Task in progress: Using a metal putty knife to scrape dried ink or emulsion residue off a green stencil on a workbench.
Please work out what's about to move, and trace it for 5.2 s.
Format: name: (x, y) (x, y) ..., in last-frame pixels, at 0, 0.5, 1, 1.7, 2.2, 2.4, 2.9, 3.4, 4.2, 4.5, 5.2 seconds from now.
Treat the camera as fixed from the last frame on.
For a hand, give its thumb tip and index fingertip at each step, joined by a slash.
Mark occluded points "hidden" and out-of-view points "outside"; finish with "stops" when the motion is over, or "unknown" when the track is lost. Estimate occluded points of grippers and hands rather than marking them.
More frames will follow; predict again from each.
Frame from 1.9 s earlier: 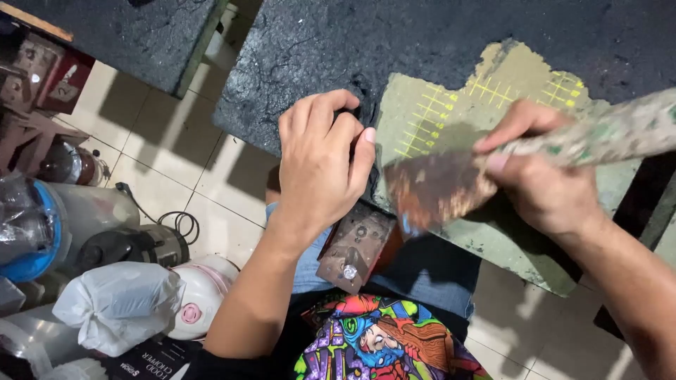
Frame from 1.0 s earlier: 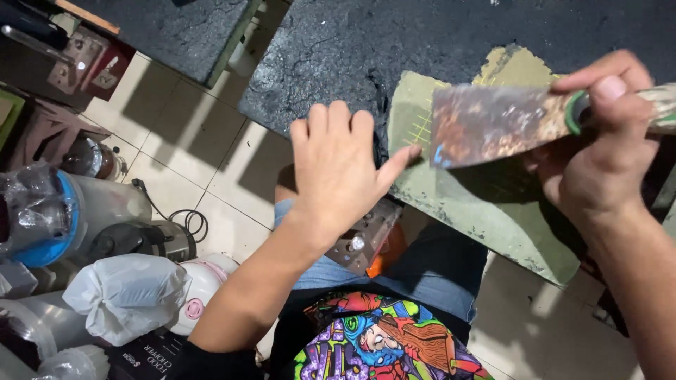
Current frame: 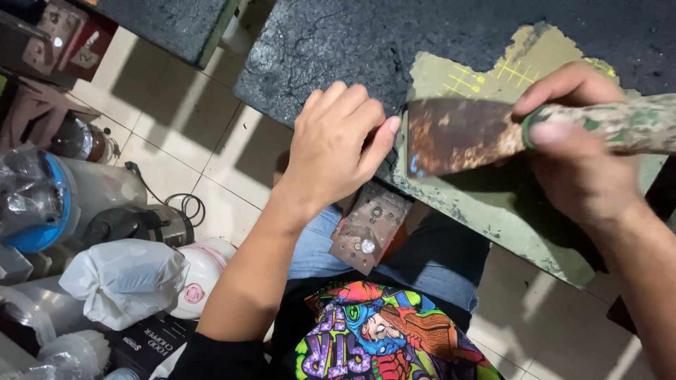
rusty metal putty knife: (533, 128) (553, 128) (531, 131) (527, 138) (524, 130) (543, 122) (532, 133) (527, 128) (518, 139) (545, 112) (548, 110)
left hand: (395, 118)/(366, 135) (410, 142)/(383, 147) (396, 135)/(376, 144) (394, 133)/(379, 140) (389, 133)/(377, 138) (391, 134)/(379, 139) (402, 117)/(383, 123) (399, 109)/(378, 121) (395, 108)/(374, 123) stops
right hand: (534, 129)/(524, 109) (535, 146)/(556, 109) (494, 135)/(517, 114) (490, 138)/(512, 131) (482, 136)/(505, 128) (506, 121)/(525, 115) (494, 135)/(509, 125) (489, 126)/(511, 120) (482, 135)/(499, 132) (517, 116)/(532, 99) (517, 114)/(536, 102)

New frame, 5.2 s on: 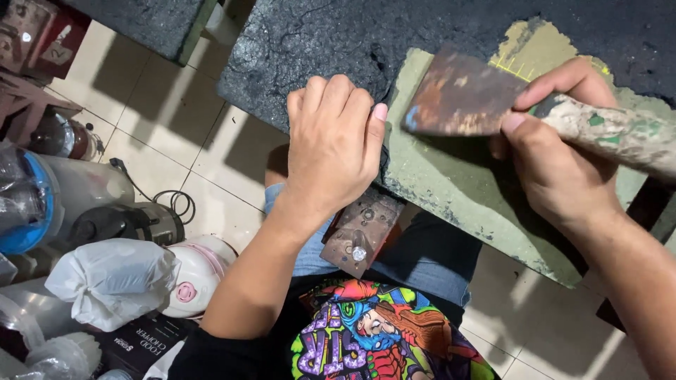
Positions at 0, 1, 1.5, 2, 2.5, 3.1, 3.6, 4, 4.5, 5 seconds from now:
rusty metal putty knife: (541, 113) (512, 134) (529, 115) (545, 150) (560, 153) (559, 181) (532, 278) (482, 292) (466, 273) (525, 261)
left hand: (382, 109)/(360, 124) (381, 108)/(360, 125) (380, 106)/(361, 118) (397, 157)/(355, 94) (383, 190)/(394, 167) (388, 188)/(382, 188) (390, 184)/(384, 196) (392, 188)/(384, 188) (375, 184)/(371, 183) (383, 181)/(381, 183)
right hand: (509, 117)/(528, 105) (480, 141)/(477, 111) (504, 119)/(497, 97) (512, 150)/(528, 140) (562, 158)/(557, 146) (537, 187)/(541, 167) (506, 291)/(503, 259) (445, 280)/(460, 264) (428, 255)/(439, 248) (491, 242)/(489, 237)

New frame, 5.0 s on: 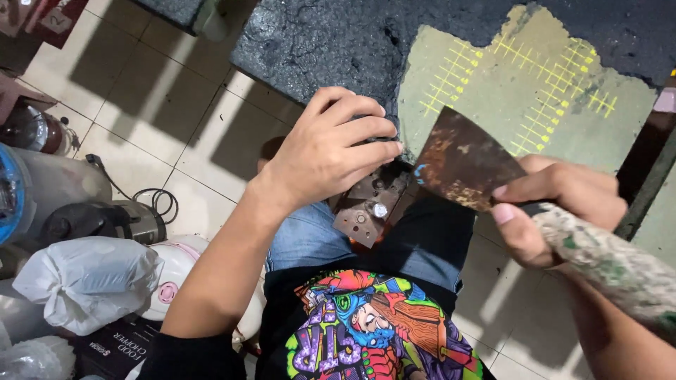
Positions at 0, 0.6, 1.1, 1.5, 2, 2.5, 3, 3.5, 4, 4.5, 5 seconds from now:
rusty metal putty knife: (533, 214) (542, 125) (533, 105) (532, 108) (549, 107) (545, 124) (554, 111) (568, 65) (556, 32) (554, 37) (546, 48)
left hand: (398, 146)/(395, 149) (395, 146)/(390, 151) (382, 138)/(393, 128) (370, 126)/(383, 120) (399, 142)/(402, 135) (397, 147)/(401, 125) (429, 54)/(377, 42) (385, 7)/(358, 32) (425, 46)/(403, 27) (368, 47)/(386, 49) (397, 34)/(384, 49)
right hand: (502, 198)/(498, 197) (515, 126)/(517, 126) (509, 110)/(505, 98) (506, 109)/(503, 102) (514, 106)/(531, 94) (510, 130)/(524, 108) (546, 96)/(569, 85) (622, 25)/(620, 13) outside/(599, 10) (559, 29)/(564, 18) (542, 33)/(544, 34)

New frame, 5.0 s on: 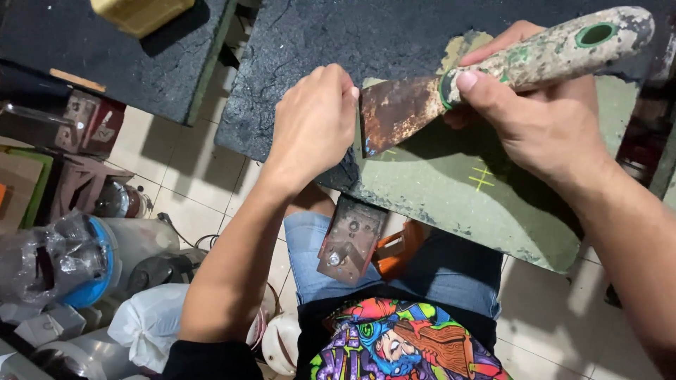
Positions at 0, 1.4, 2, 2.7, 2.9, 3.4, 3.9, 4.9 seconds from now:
rusty metal putty knife: (470, 84) (509, 63) (466, 86) (460, 82) (469, 80) (488, 67) (464, 84) (548, 32)
left hand: (349, 90)/(343, 103) (374, 91)/(339, 99) (354, 89)/(342, 107) (353, 90)/(341, 110) (347, 84)/(336, 109) (363, 89)/(341, 97) (350, 93)/(337, 116) (310, 123)/(316, 84)
right hand: (460, 73)/(466, 71) (558, 37)/(540, 46) (464, 73)/(469, 75) (462, 77)/(458, 68) (482, 67)/(483, 57) (512, 45)/(506, 47) (471, 64)/(466, 67) (589, 13)/(587, 6)

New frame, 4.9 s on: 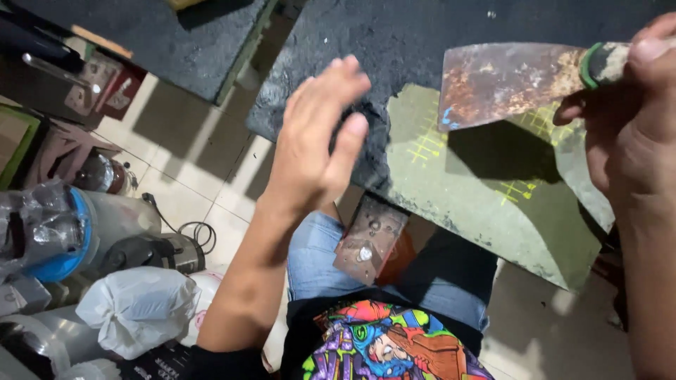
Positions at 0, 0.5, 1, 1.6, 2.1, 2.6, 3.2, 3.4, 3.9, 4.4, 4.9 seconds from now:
rusty metal putty knife: (589, 66) (528, 103) (526, 157) (525, 185) (516, 188) (514, 188) (513, 181) (507, 186) (521, 171) (501, 180) (498, 178)
left hand: (357, 120)/(366, 83) (388, 193)/(392, 163) (372, 183)/(377, 174) (376, 179)/(374, 182) (374, 172)/(379, 159) (387, 175)/(378, 181) (382, 172)/(377, 177) (380, 171)/(374, 178) (378, 172)/(375, 176) (371, 176)/(368, 182) (369, 184)/(370, 177)
right hand: (634, 55)/(629, 48) (571, 142)/(554, 77) outside/(607, 181) (615, 239)/(565, 185) (574, 232)/(565, 183) (574, 230)/(555, 177) (570, 226)/(554, 175) (565, 230)/(543, 182) (589, 227)/(566, 159) (556, 220)/(533, 182) (538, 216)/(535, 177)

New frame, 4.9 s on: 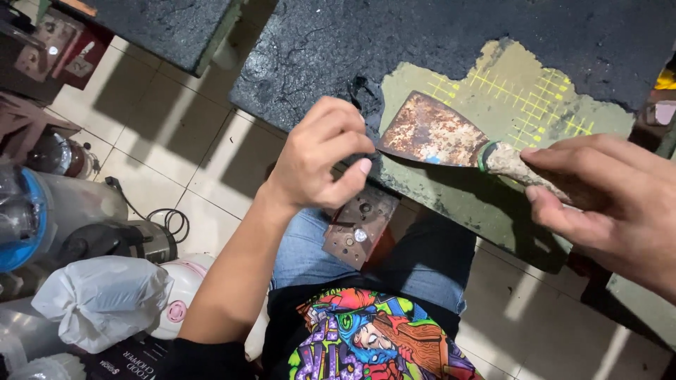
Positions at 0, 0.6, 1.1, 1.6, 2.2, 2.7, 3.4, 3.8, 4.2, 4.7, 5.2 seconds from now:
rusty metal putty knife: (493, 158) (496, 157) (492, 153) (494, 146) (491, 140) (495, 135) (493, 137) (498, 139) (487, 134) (485, 140) (504, 134)
left hand: (369, 159)/(368, 153) (367, 154)/(369, 140) (367, 156)/(370, 133) (365, 152)/(373, 138) (366, 151)/(371, 136) (365, 154)/(375, 132) (363, 150)/(372, 132) (362, 155)/(369, 121) (367, 159)/(378, 128) (362, 157)/(376, 129) (373, 162)/(369, 110)
right hand: (530, 195)/(529, 157) (541, 199)/(530, 162) (530, 193)/(531, 152) (541, 187)/(529, 148) (531, 168)/(531, 135) (541, 172)/(532, 136) (534, 160)/(534, 129) (545, 175)/(535, 136) (529, 159)/(526, 130) (527, 160)/(524, 135) (548, 164)/(542, 127)

